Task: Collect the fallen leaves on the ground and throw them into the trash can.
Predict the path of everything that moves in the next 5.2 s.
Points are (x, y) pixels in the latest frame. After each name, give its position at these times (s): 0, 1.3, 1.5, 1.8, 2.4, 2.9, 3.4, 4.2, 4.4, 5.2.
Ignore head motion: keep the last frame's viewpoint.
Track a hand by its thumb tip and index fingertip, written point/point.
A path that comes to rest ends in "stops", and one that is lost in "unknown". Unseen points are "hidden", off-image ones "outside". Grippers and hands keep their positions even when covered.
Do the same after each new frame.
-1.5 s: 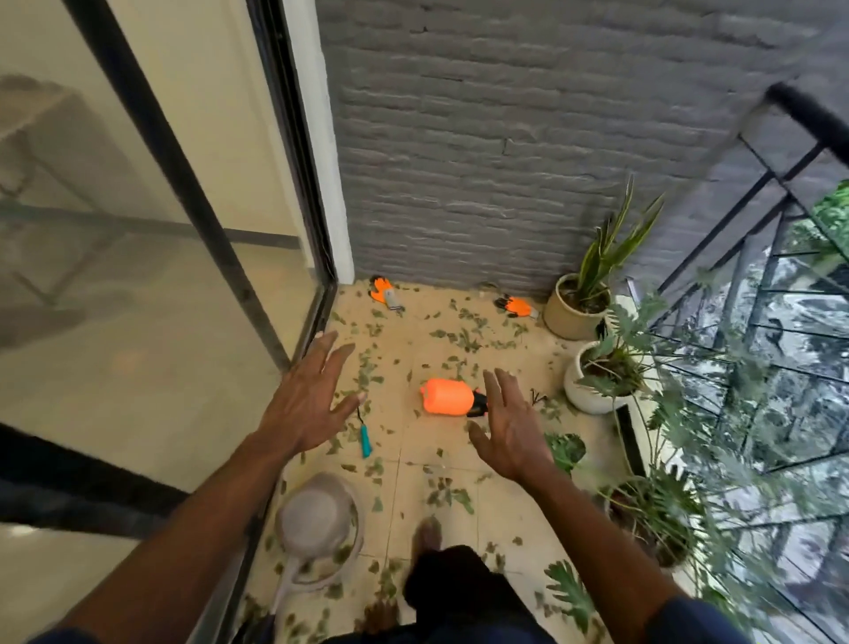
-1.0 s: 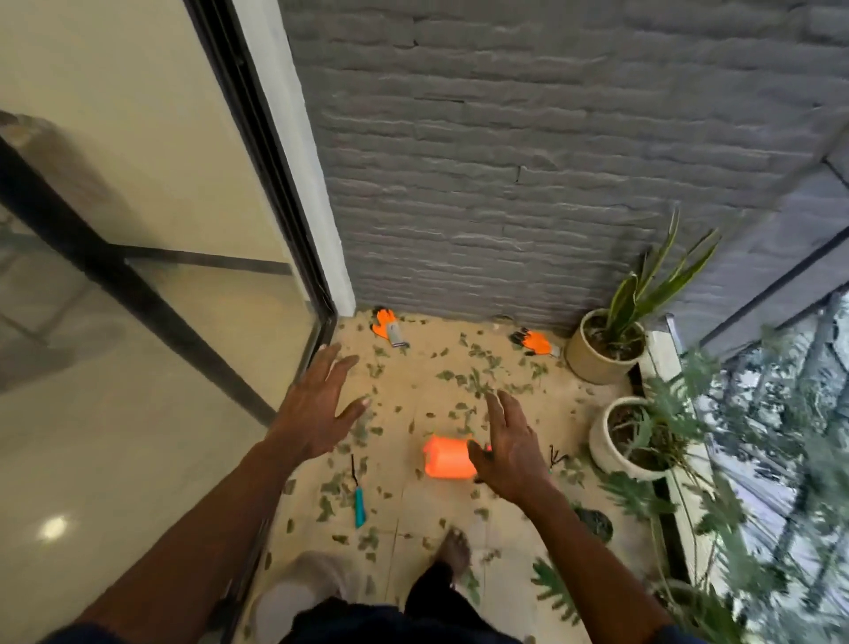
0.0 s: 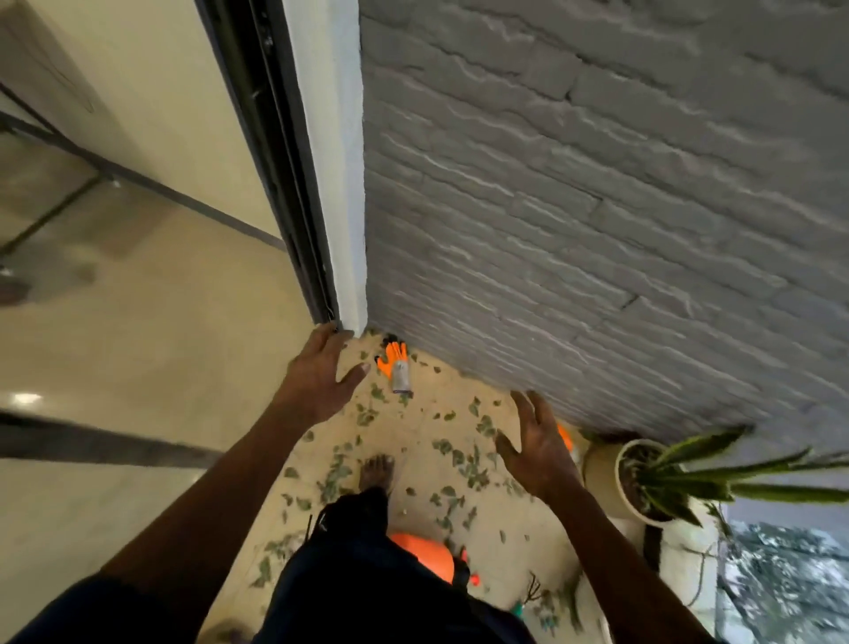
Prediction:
orange and grey work glove: (395, 365) (395, 365) (395, 365) (395, 365) (395, 365) (395, 365) (395, 365) (390, 363) (375, 379) (358, 396)
left hand: (364, 369)/(349, 336) (452, 536)/(427, 543) (477, 556)/(459, 560) (492, 546)/(481, 550) (467, 503)/(459, 512) (437, 426)/(428, 431) (396, 407)/(379, 402) (380, 368)/(383, 365) (364, 381)/(370, 377) (347, 401)/(354, 395)
right hand: (497, 434)/(517, 392) (487, 425)/(466, 411) (496, 455)/(476, 440) (499, 468)/(480, 453) (474, 422)/(469, 419) (437, 378)/(433, 376) (419, 371)/(416, 360) (404, 364)/(400, 344) (397, 374)/(389, 353) (361, 376)/(349, 361)

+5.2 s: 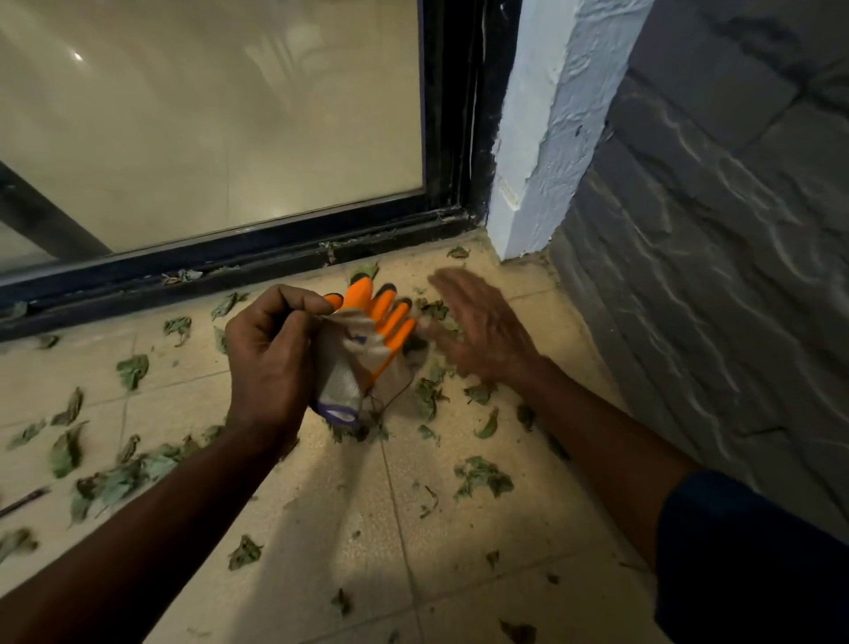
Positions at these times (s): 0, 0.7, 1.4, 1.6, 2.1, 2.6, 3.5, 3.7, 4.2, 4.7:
orange and grey work glove: (358, 345) (396, 291) (523, 327) stops
bunch of dry green leaves: (431, 372) (408, 416) (452, 454) (452, 454) (366, 394) (366, 391) (369, 387) (371, 390) (377, 410) (367, 408)
left hand: (305, 315)/(329, 312) (355, 274)/(360, 254) (491, 337)/(492, 328) (431, 371)/(434, 361) (314, 354)/(278, 321) (297, 366)/(259, 324) (348, 374)/(349, 322) (378, 309)/(368, 262) (347, 392)/(362, 355) (347, 428)/(348, 377)
right hand: (423, 319)/(433, 274) (450, 398)/(460, 340) (562, 495)/(608, 472) (467, 332)/(474, 282) (366, 422)/(414, 356) (369, 422)/(398, 363) stops

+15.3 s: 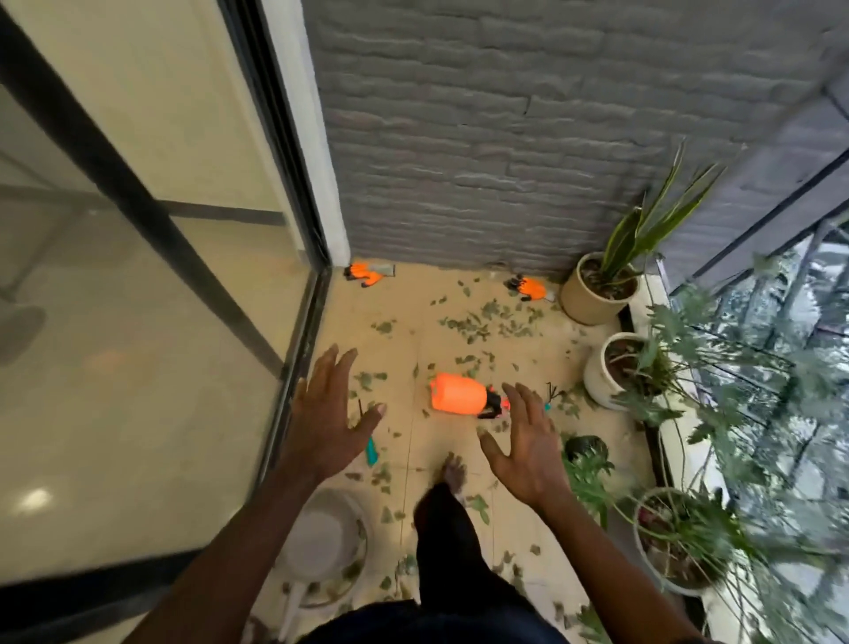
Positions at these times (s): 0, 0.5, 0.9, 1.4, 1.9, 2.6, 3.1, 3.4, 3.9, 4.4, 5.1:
bunch of dry green leaves: (483, 323) (483, 323) (483, 323) (483, 323) (483, 323) (483, 323) (469, 327) (462, 327) (463, 328) (464, 325) (466, 320)
left hand: (380, 405)/(351, 352) (398, 264)/(369, 243) (377, 232)/(360, 227) (381, 296)/(367, 287) (384, 314)/(368, 304) (391, 305)/(372, 295) (419, 331)/(399, 315) (449, 317)/(436, 304) (451, 305)/(443, 288) (454, 280)/(439, 266) (471, 308)/(482, 294)
right hand: (483, 435)/(506, 387) (479, 306)/(494, 288) (443, 262)/(458, 253) (416, 309)/(424, 296) (423, 331)/(429, 314) (425, 328)/(430, 313) (435, 326)/(437, 311) (450, 324)/(459, 314) (469, 315)/(487, 307) (471, 308)/(490, 300) (475, 308)/(490, 301)

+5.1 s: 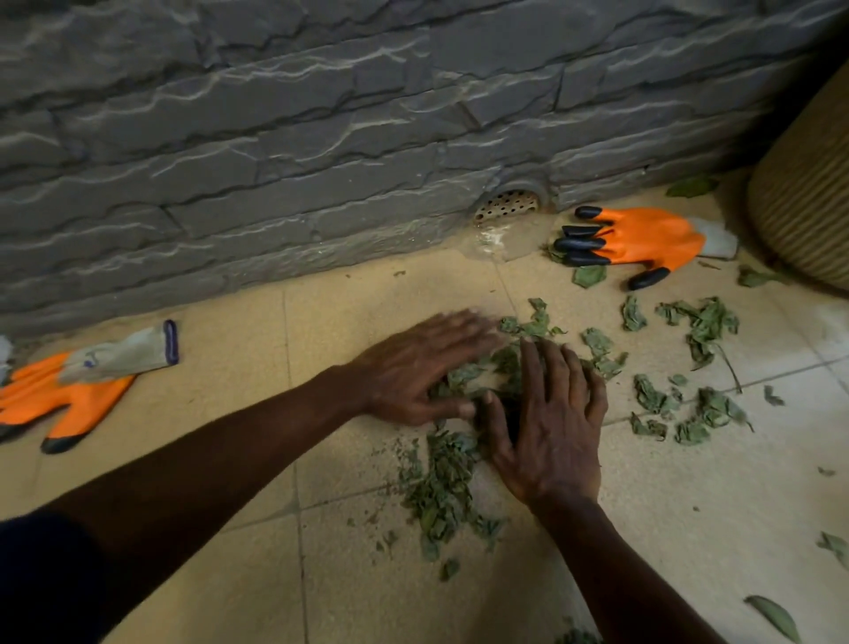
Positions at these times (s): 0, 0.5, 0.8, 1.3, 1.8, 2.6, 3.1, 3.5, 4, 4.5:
bunch of dry green leaves: (471, 425) (464, 420) (469, 421) (471, 434) (495, 401) (496, 390) (487, 423) (494, 426) (498, 427) (549, 460)
left hand: (476, 399)/(497, 328) (420, 399)/(440, 316) (446, 369)/(446, 295) (472, 547)/(438, 422) (372, 466)/(320, 406) (486, 425)/(454, 361) (502, 445)/(459, 354) (511, 456)/(484, 407) (477, 395)/(492, 411) (516, 424)/(566, 411)
right hand: (492, 393)/(533, 343) (491, 393)/(527, 342) (496, 388)/(534, 340) (502, 390)/(523, 353) (612, 403)/(673, 386) (529, 393)/(539, 342) (498, 434)/(499, 364) (492, 431)/(505, 409) (521, 390)/(500, 423) (590, 410)/(550, 382)

